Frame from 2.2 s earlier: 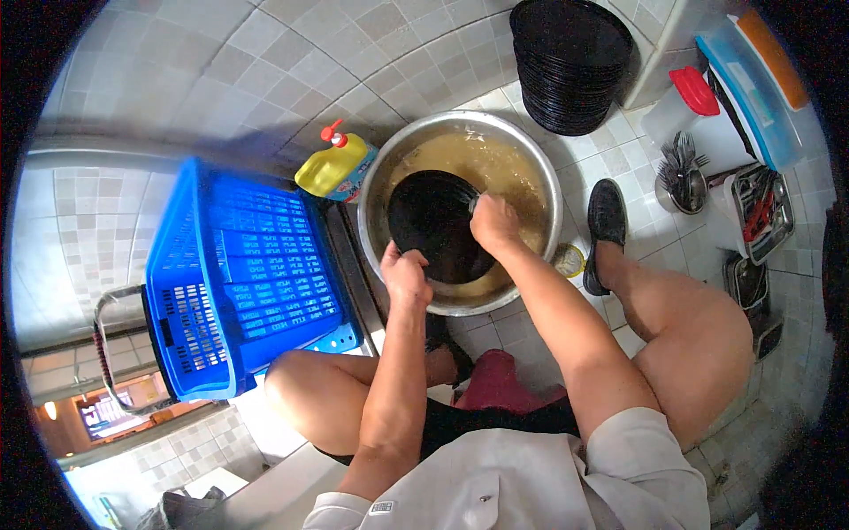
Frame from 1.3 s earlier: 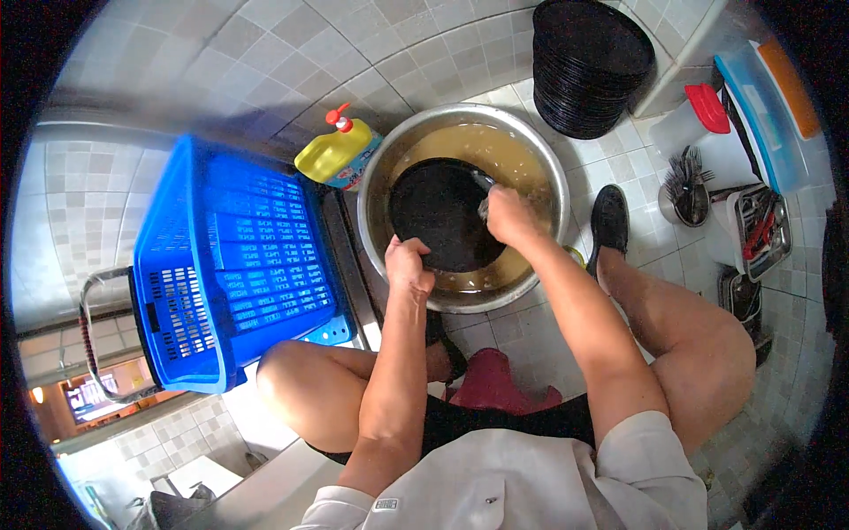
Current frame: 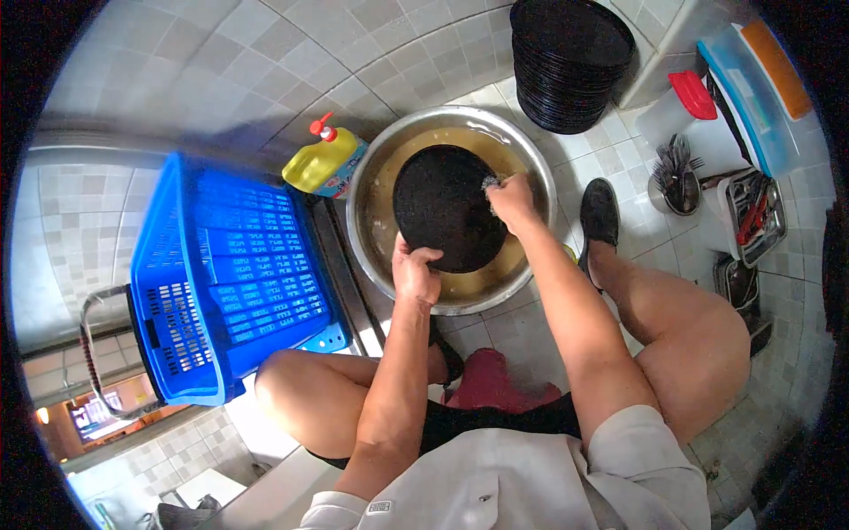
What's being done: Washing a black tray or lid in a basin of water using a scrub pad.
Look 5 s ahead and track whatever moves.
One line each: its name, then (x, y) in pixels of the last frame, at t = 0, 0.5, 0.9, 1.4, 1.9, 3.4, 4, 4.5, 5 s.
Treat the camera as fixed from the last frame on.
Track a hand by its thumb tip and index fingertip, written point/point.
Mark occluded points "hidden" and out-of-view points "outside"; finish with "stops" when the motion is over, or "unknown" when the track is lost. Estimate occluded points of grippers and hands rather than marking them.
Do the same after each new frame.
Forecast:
round black tray: (450, 208) (457, 228) (441, 213) (407, 203) (434, 203) (446, 204) (444, 214) (435, 204) (449, 221)
steel wool scrub pad: (491, 185) (463, 170) (483, 180) (417, 249) (403, 227) (418, 236) (441, 196) (424, 240) (484, 196)
left hand: (436, 255)/(423, 219) (417, 216)/(429, 214) (400, 213)/(401, 217) (367, 226)/(376, 224) (378, 225)/(394, 222) (382, 219)/(408, 221) (396, 215)/(411, 215) (384, 218)/(398, 218) (407, 222)/(416, 225)
right hand: (490, 187)/(500, 185) (472, 172)/(474, 160) (489, 186)/(498, 177) (437, 243)/(432, 238) (420, 219)/(421, 216) (417, 243)/(414, 237) (455, 203)/(456, 199) (427, 239)/(429, 234) (490, 201)/(490, 200)

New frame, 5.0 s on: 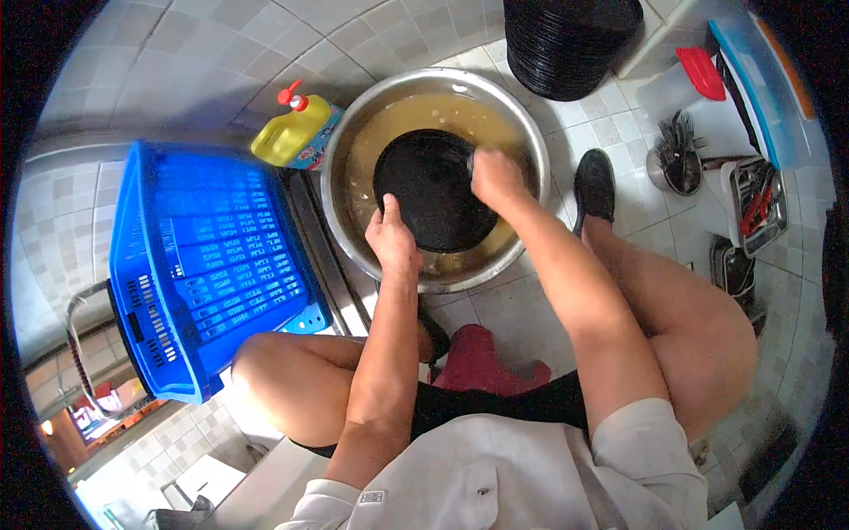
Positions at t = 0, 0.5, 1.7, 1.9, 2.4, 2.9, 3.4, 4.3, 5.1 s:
round black tray: (434, 191) (438, 179) (457, 187) (447, 183) (415, 209) (394, 151) (375, 147) (427, 149) (386, 178)
steel wool scrub pad: (472, 163) (400, 176) (497, 168) (481, 171) (476, 173) (469, 174) (479, 194) (494, 173) (469, 175)
left hand: (387, 193)/(398, 195) (379, 193)/(400, 192) (420, 195)/(429, 203) (419, 198)/(421, 206) (391, 192)/(386, 193) (369, 175)/(358, 167) (342, 171)/(334, 165) (408, 176)/(396, 171) (375, 181)/(372, 177)
right hand: (479, 169)/(479, 167) (407, 179)/(412, 173) (499, 176)/(503, 163) (492, 178)/(496, 167) (478, 197)/(478, 195) (474, 183)/(462, 175) (464, 168)/(475, 176) (482, 151)/(477, 150) (467, 161)/(468, 159)

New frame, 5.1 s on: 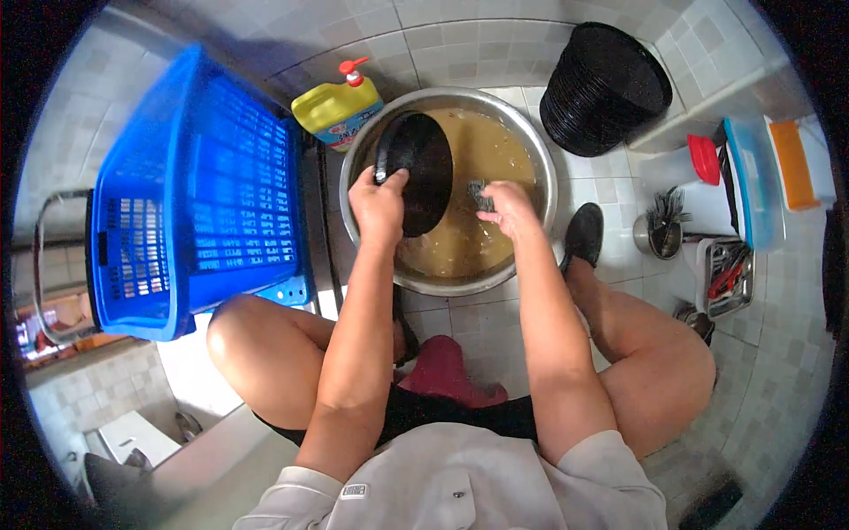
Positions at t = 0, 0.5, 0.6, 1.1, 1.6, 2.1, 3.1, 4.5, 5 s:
round black tray: (414, 174) (411, 181) (420, 180) (454, 198) (450, 193) (430, 168) (431, 201) (426, 167) (450, 206)
steel wool scrub pad: (480, 196) (410, 175) (411, 171) (471, 135) (445, 161) (425, 177) (432, 174) (458, 194) (430, 158)
left hand: (404, 174)/(400, 169) (398, 186)/(391, 164) (400, 186)/(392, 162) (430, 196)/(430, 166) (427, 196)/(427, 173) (401, 183)/(393, 162) (409, 188)/(409, 177) (397, 179)/(393, 164) (425, 199)/(429, 177)
right hand: (483, 183)/(483, 181) (420, 184)/(424, 163) (421, 179)/(423, 159) (463, 141)/(471, 141) (446, 167)/(456, 168) (436, 182)/(446, 183) (436, 178)/(444, 174) (455, 197)/(465, 197) (433, 159)/(443, 155)

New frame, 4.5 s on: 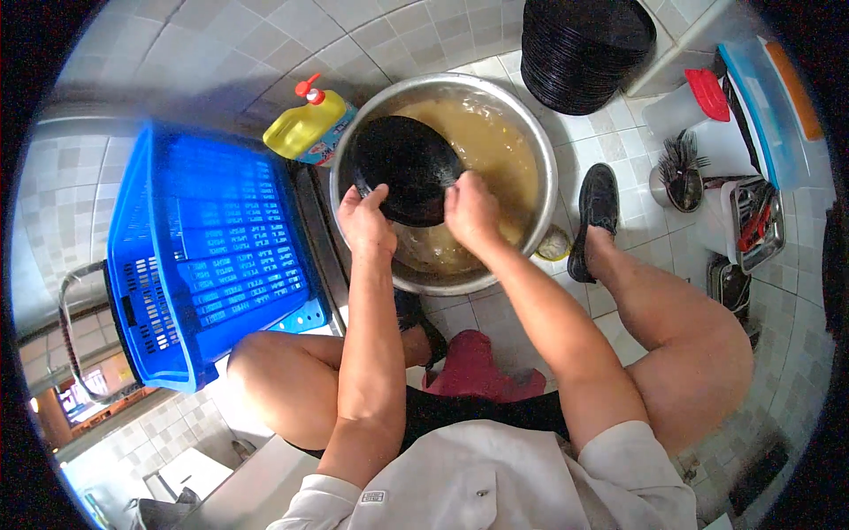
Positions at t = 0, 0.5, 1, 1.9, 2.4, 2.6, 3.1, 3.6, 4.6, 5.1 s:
round black tray: (407, 170) (438, 205) (402, 182) (468, 190) (466, 174) (472, 170) (465, 151) (467, 155) (552, 33) (601, 10)
steel wool scrub pad: (450, 187) (406, 160) (441, 216) (486, 213) (480, 207) (493, 203) (537, 212) (545, 204) (630, 93) (626, 58)
left hand: (380, 188)/(373, 175) (411, 204)/(410, 180) (389, 191)/(377, 177) (451, 233)/(443, 211) (447, 217)/(424, 217) (462, 205)/(468, 210) (480, 177)/(493, 172) (415, 165)/(417, 150) (399, 176)/(433, 163) (419, 191)/(438, 188)
right hand: (447, 191)/(457, 189) (409, 161)/(419, 154) (446, 222)/(446, 215) (482, 199)/(483, 205) (483, 188)/(485, 192) (488, 172)/(503, 171) (506, 169)/(523, 157) (520, 168)/(527, 165) (624, 63)/(624, 73) (630, 42)/(622, 44)

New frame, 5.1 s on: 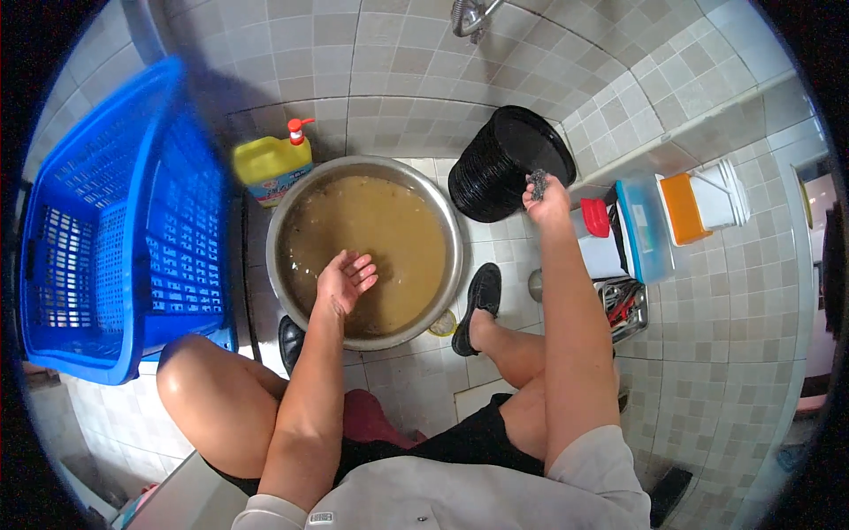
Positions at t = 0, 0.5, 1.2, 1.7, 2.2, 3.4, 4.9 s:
steel wool scrub pad: (537, 184) (464, 224) (413, 236) (460, 226) (432, 232) (401, 240) (412, 215)
blue plastic basket on a cart: (126, 236) (126, 236) (126, 236) (126, 236) (126, 236) (126, 236) (83, 256)
left hand: (342, 253)/(356, 255) (343, 264)/(344, 264) (339, 267)/(338, 266) (342, 268)/(338, 268) (361, 284)/(349, 274) (339, 285)/(334, 279) (222, 221)/(202, 203)
right hand: (545, 173)/(538, 174) (465, 205)/(464, 214) (421, 228)/(417, 226) (472, 225)/(469, 218) (441, 229)/(438, 228) (415, 233)/(410, 236) (415, 208)/(415, 200)

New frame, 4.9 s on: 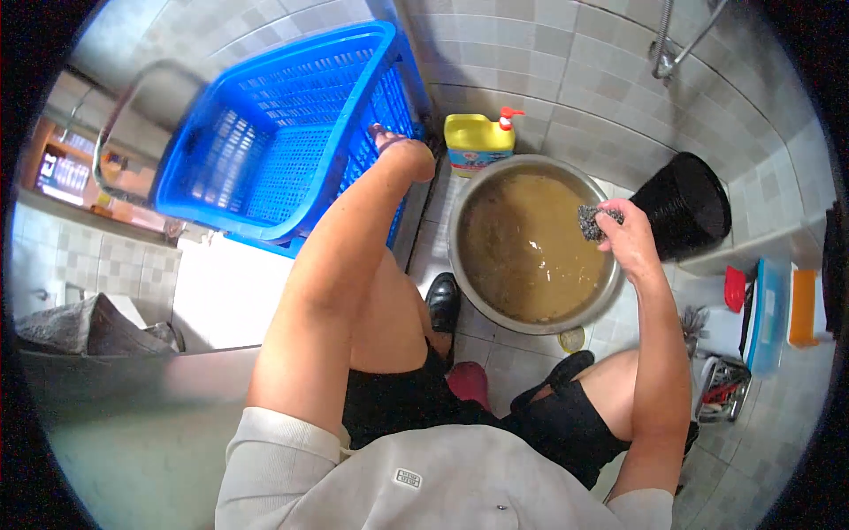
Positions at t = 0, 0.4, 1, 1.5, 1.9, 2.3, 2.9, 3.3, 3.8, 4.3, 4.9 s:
steel wool scrub pad: (594, 221) (591, 230) (610, 244) (623, 243) (623, 246) (618, 246) (607, 248) stops
blue plastic basket on a cart: (285, 143) (262, 145) (252, 167) stops
left hand: (424, 169)/(407, 148) (391, 163)/(378, 147) (427, 171)/(416, 160) (443, 174)/(438, 161) (445, 172)/(442, 157) (446, 170)/(448, 154) (444, 174)/(445, 156) (446, 173)/(444, 158) (448, 174)/(446, 159) (449, 174)/(446, 158) (454, 167)/(472, 125)
right hand: (599, 216)/(599, 210) (598, 223)/(598, 217) (617, 236)/(618, 230) (633, 237)/(635, 233) (631, 239)/(633, 234) (626, 238)/(630, 232) (614, 241)/(620, 234) stops

